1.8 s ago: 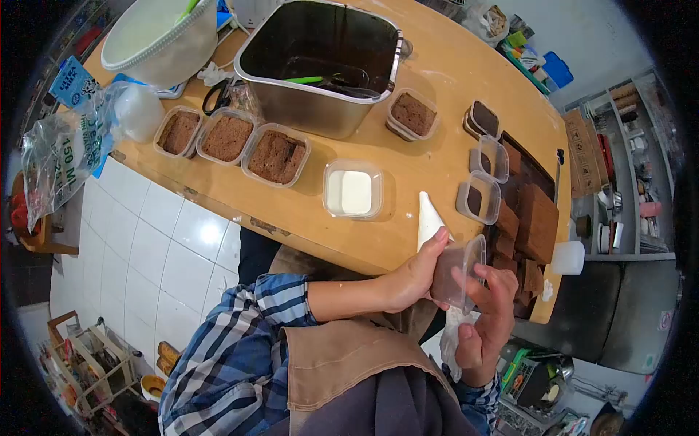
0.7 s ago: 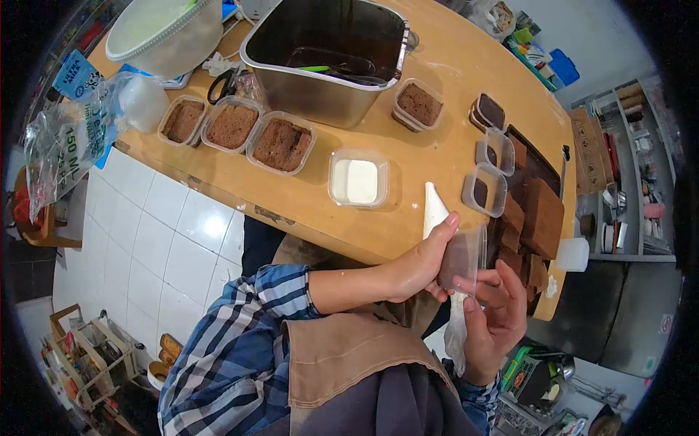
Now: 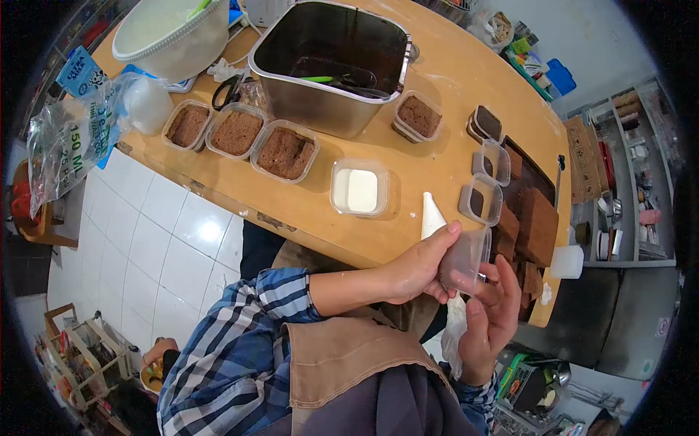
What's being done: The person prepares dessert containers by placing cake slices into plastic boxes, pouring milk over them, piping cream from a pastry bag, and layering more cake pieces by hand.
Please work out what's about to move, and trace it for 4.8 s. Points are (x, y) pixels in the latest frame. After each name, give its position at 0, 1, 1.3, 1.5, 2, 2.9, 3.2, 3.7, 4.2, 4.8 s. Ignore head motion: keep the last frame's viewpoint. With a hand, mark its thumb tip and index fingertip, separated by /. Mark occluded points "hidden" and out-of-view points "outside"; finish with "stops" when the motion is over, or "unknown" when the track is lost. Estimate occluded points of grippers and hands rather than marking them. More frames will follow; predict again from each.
clear plastic box with a chocolate cake slice: (464, 261) (462, 248) (456, 253) (451, 266) (453, 277) (467, 261) (465, 258) (463, 264) stops
left hand: (451, 220)/(476, 252) (437, 217)/(465, 232) (427, 210)/(469, 229) (428, 215)/(477, 240) (435, 226)/(472, 252) (437, 217)/(478, 269) (444, 223)/(477, 254) (452, 228)/(468, 274) (447, 219)/(475, 266) (439, 221)/(476, 267)
right hand: (472, 302)/(504, 258) (464, 303)/(471, 288) (510, 314)/(532, 320) (511, 322)/(517, 310) (462, 315)/(477, 280) (463, 303)/(481, 286) (469, 300)/(494, 272) (493, 326)/(491, 260) (529, 327)/(514, 248) (479, 353)/(480, 270)

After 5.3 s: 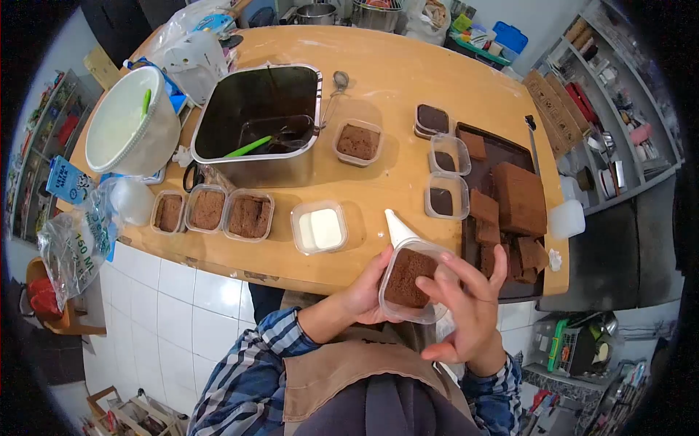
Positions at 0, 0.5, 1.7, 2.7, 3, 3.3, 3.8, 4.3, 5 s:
clear plastic box with a chocolate cake slice: (414, 280) (289, 287) (349, 279) (364, 292) (369, 293) (370, 293) (371, 294) (371, 298) (362, 299)
clear plastic tub of milk: (319, 228) (319, 228) (402, 261) (368, 260) (360, 263) (357, 260) (357, 261) (367, 251) (387, 242)
left hand: (382, 241)/(430, 256) (252, 263)/(303, 255) (316, 257)/(360, 251) (328, 258)/(374, 248) (337, 259)/(382, 250) (336, 257)/(380, 246) (338, 257)/(382, 247) (339, 259)/(389, 257) (338, 270)/(389, 272)
right hand: (414, 357)/(437, 273) (379, 242)/(382, 223) (440, 232)/(448, 228) (412, 253)/(412, 235) (406, 257)/(406, 234) (405, 256)/(402, 233) (407, 255)/(406, 231) (415, 247)/(416, 224) (427, 238)/(432, 221)

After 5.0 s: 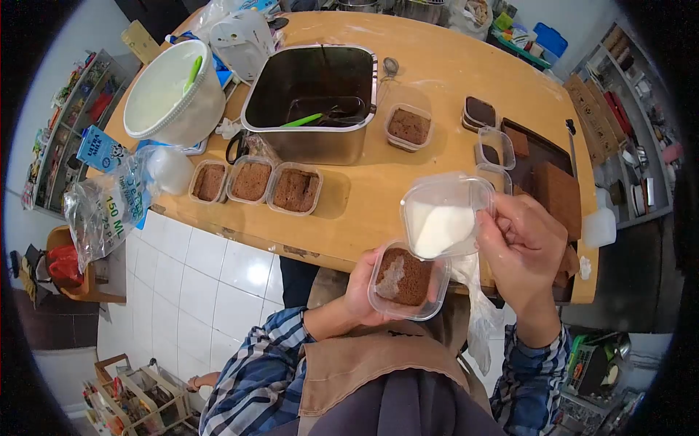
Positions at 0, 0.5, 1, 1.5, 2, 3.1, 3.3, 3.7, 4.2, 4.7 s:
clear plastic box with a chocolate cake slice: (406, 280) (405, 283) (398, 278) (397, 279) (393, 276) (325, 265) (311, 261) (339, 264) (365, 262) (354, 258)
clear plastic tub of milk: (446, 218) (448, 220) (445, 236) (433, 256) (446, 251) (401, 202) (384, 201) (370, 194) stops
left hand: (387, 248)/(435, 255) (385, 252)/(433, 250) (375, 258)/(422, 238) (378, 271)/(419, 235) (373, 275)/(416, 240) (278, 240)/(333, 231) (245, 250)/(326, 228) (288, 266)/(360, 233) (326, 253)/(385, 232) (308, 250)/(370, 229)
right hand: (480, 220)/(487, 204) (482, 222)/(488, 206) (482, 240)/(488, 222) (475, 258)/(481, 235) (487, 252)/(494, 232) (424, 200)/(423, 203) (404, 199)/(403, 200) (445, 206)/(448, 179) (584, 292)/(585, 284) (464, 300)/(487, 280)

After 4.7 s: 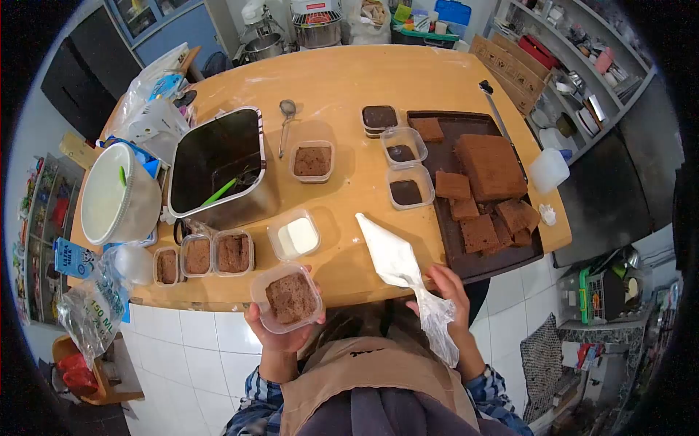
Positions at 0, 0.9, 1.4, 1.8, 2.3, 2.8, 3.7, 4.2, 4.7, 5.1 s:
clear plastic box with a chocolate cake slice: (288, 298) (327, 289) (348, 283) (373, 284) (379, 295) (380, 299) (378, 301) stops
piping bag of white cream: (393, 257) (445, 262) (471, 256) (427, 292) (412, 297) (405, 301) (393, 313) (391, 316) (395, 313) (397, 305)
left hand: (245, 302)/(297, 268) (296, 288)/(328, 270) (325, 281)/(347, 259) (365, 304)/(363, 252) (388, 334)/(369, 264) (384, 340)/(368, 267) (371, 337)/(373, 269) stops
right hand: (416, 299)/(429, 273) (491, 271)/(480, 219) (545, 223)/(521, 243) (534, 305)/(484, 311) (524, 316)/(471, 314) (509, 336)/(461, 326) (504, 310)/(459, 327) (491, 298)/(456, 319) (470, 297)/(442, 316) (463, 296)/(448, 307)

